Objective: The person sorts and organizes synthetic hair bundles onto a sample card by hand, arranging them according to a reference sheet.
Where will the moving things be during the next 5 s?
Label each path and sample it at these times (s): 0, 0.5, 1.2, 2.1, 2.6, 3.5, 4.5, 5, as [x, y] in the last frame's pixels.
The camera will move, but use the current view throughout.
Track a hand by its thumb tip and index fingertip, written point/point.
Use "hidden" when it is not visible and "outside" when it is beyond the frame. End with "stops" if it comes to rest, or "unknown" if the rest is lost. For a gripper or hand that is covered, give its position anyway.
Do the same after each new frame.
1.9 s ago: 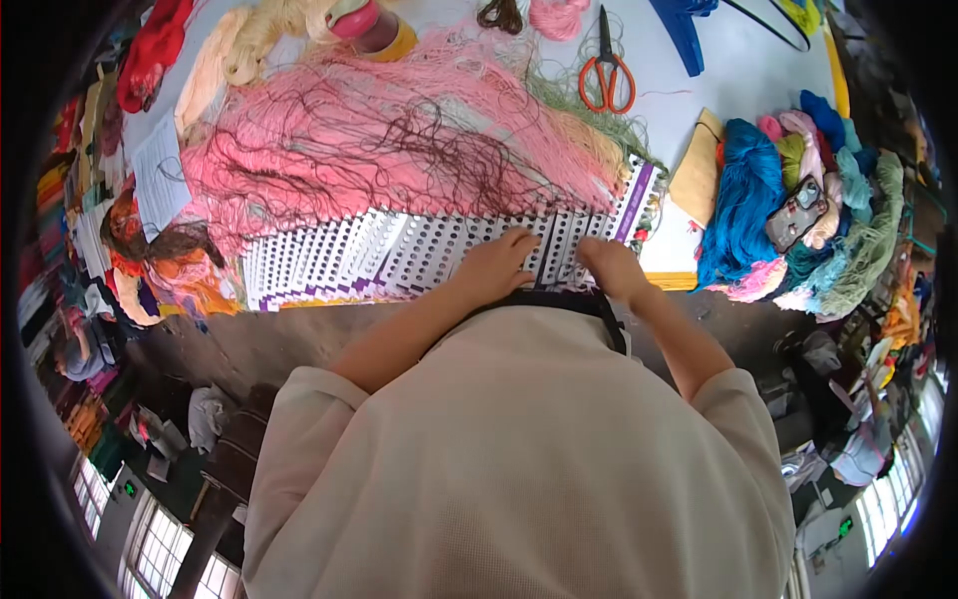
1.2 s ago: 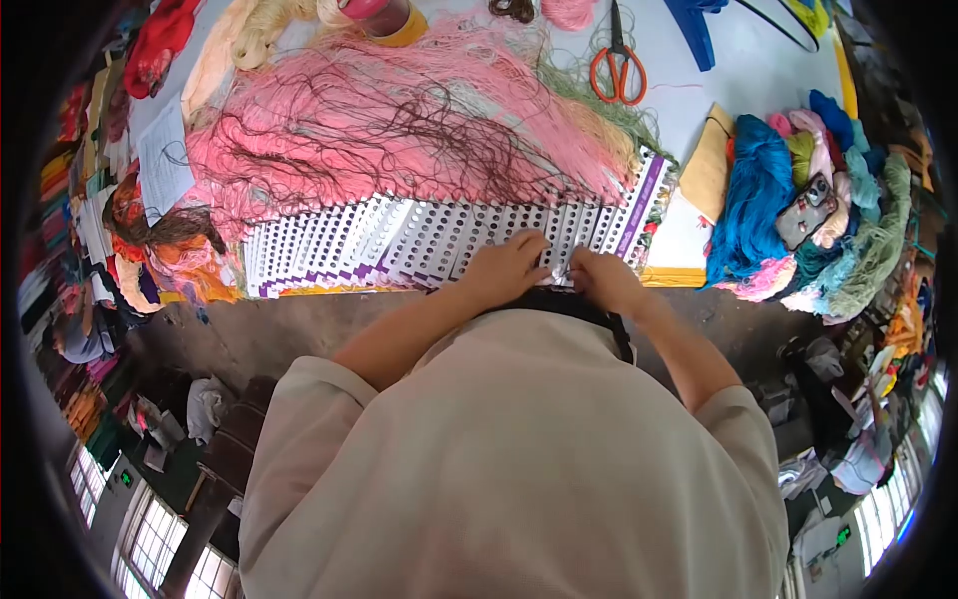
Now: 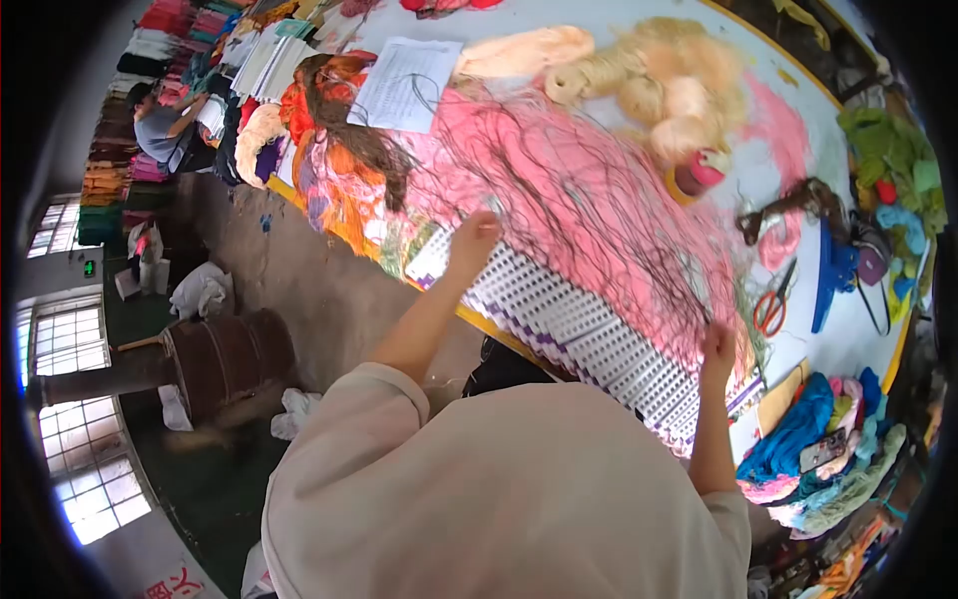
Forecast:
white printed reference sheet: [404, 84] [402, 82] [487, 91] outside outside [520, 565] [458, 320] [571, 100]
left hand: [494, 227]/[491, 217] [409, 112]/[413, 111] [441, 138]/[460, 104] [481, 419]/[486, 367] [484, 541]/[499, 543] [482, 561]/[491, 550] [425, 278]/[444, 263] [523, 43]/[533, 43]
right hand: [712, 333]/[711, 329] [592, 438]/[595, 434] [545, 398]/[603, 400] outside outside outside/[575, 596] [442, 353]/[449, 350] [515, 446]/[535, 445]

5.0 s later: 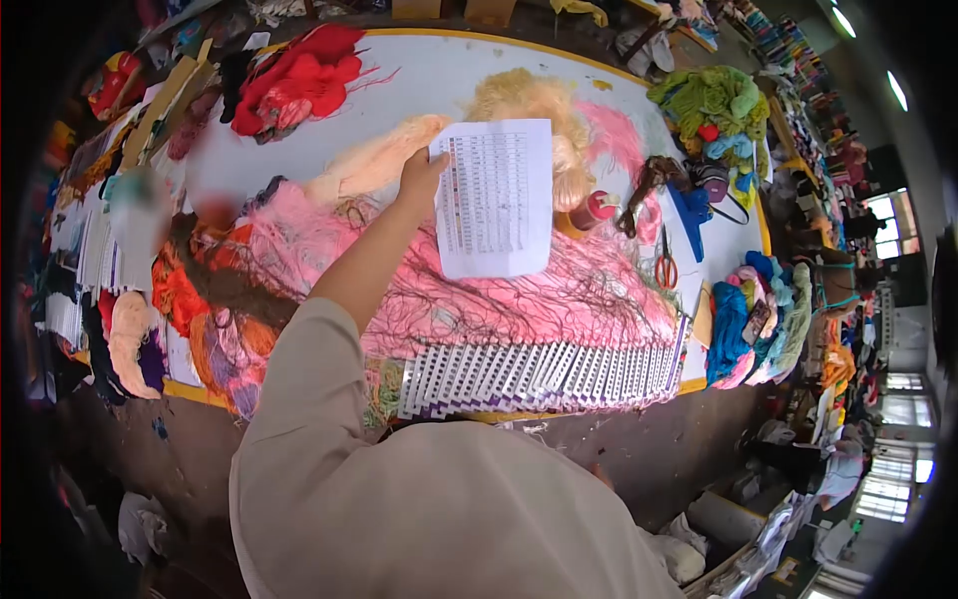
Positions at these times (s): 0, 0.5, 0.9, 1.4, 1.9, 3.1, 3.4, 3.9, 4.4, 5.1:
white printed reference sheet: [495, 198] [477, 190] stops
dark brown hair bundle: [232, 288] [232, 288] [232, 288] [232, 288] [232, 288] [232, 288] [240, 292] [382, 332] [524, 378] [494, 362]
left hand: [447, 156]/[450, 152] [436, 150]/[433, 151] [416, 243]/[412, 240] [726, 561]/[763, 555] [804, 561]/[832, 549] [176, 250]/[164, 256] [178, 253]/[171, 253] [336, 364]/[366, 331] [558, 430]/[568, 405] [508, 404]/[507, 368]
right hand: [581, 478]/[590, 466] [566, 510]/[573, 506] [571, 485]/[575, 481] [610, 422]/[609, 417] [630, 340]/[629, 337] [514, 399]/[518, 391] [515, 417]/[517, 411] [440, 419]/[435, 408] [564, 426]/[581, 403] [534, 400]/[546, 394]

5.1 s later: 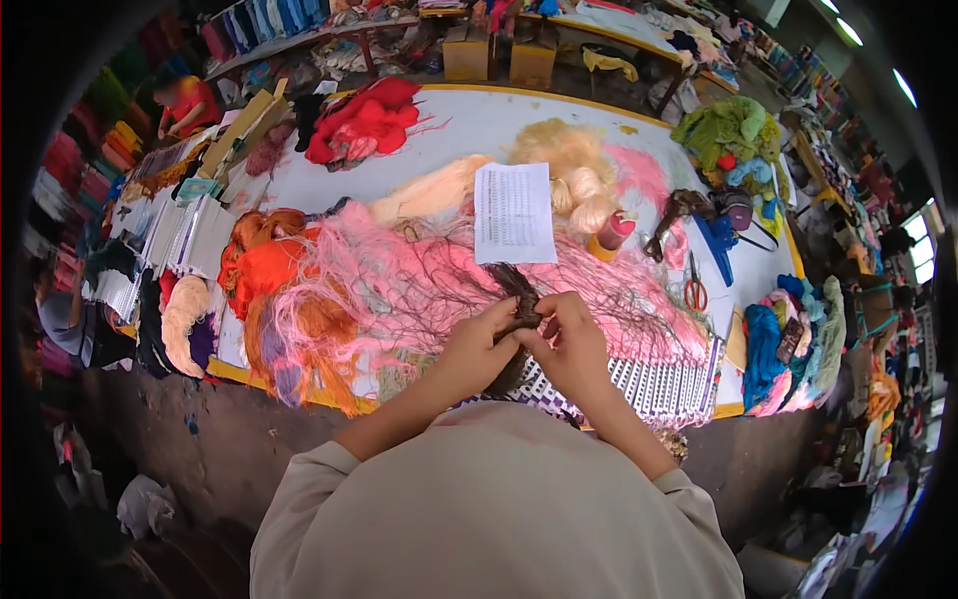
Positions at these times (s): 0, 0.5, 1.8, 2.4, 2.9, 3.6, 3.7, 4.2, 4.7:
dark brown hair bundle: [516, 329] [511, 347] [523, 327] [519, 336] [500, 335] [491, 367] [492, 368] [490, 372] [484, 334]
left hand: [518, 333]/[519, 305] [508, 356]/[508, 329] [519, 332]/[514, 287] [515, 337]/[521, 293] [482, 324]/[477, 276] [477, 378]/[474, 355] [471, 375]/[474, 357] [470, 378]/[475, 359] [455, 322]/[468, 310]
right hand: [538, 323]/[548, 316] [581, 307]/[581, 306] [543, 321]/[551, 295] [554, 305]/[555, 306] [537, 319]/[546, 299] [501, 371]/[499, 358] [501, 371]/[499, 358] [490, 378]/[492, 363] [496, 336]/[495, 315]

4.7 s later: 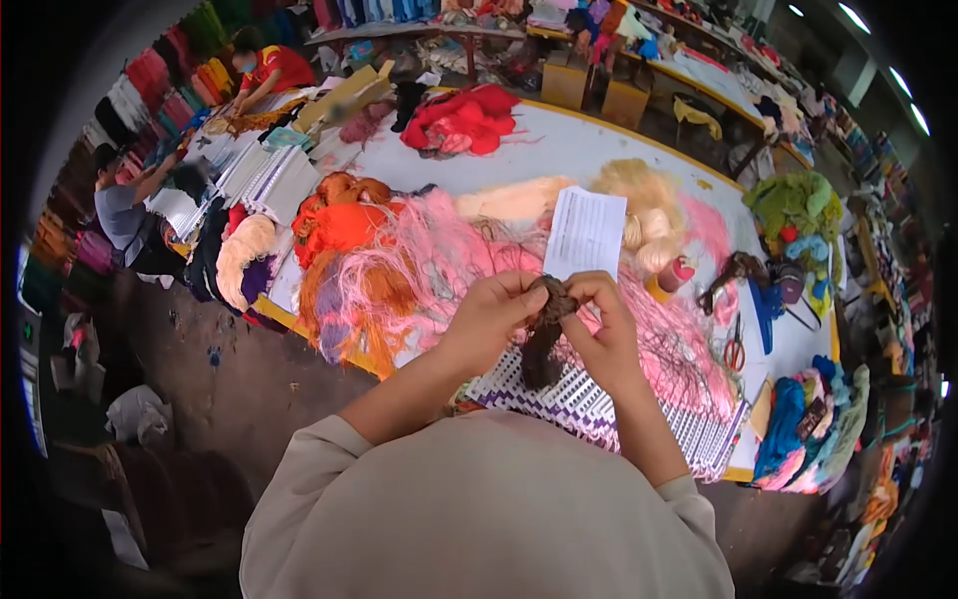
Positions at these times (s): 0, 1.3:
dark brown hair bundle: [545, 329] [504, 371]
left hand: [539, 296]/[550, 290] [518, 339]/[522, 324]
right hand: [568, 318]/[573, 299] [520, 347]/[509, 310]

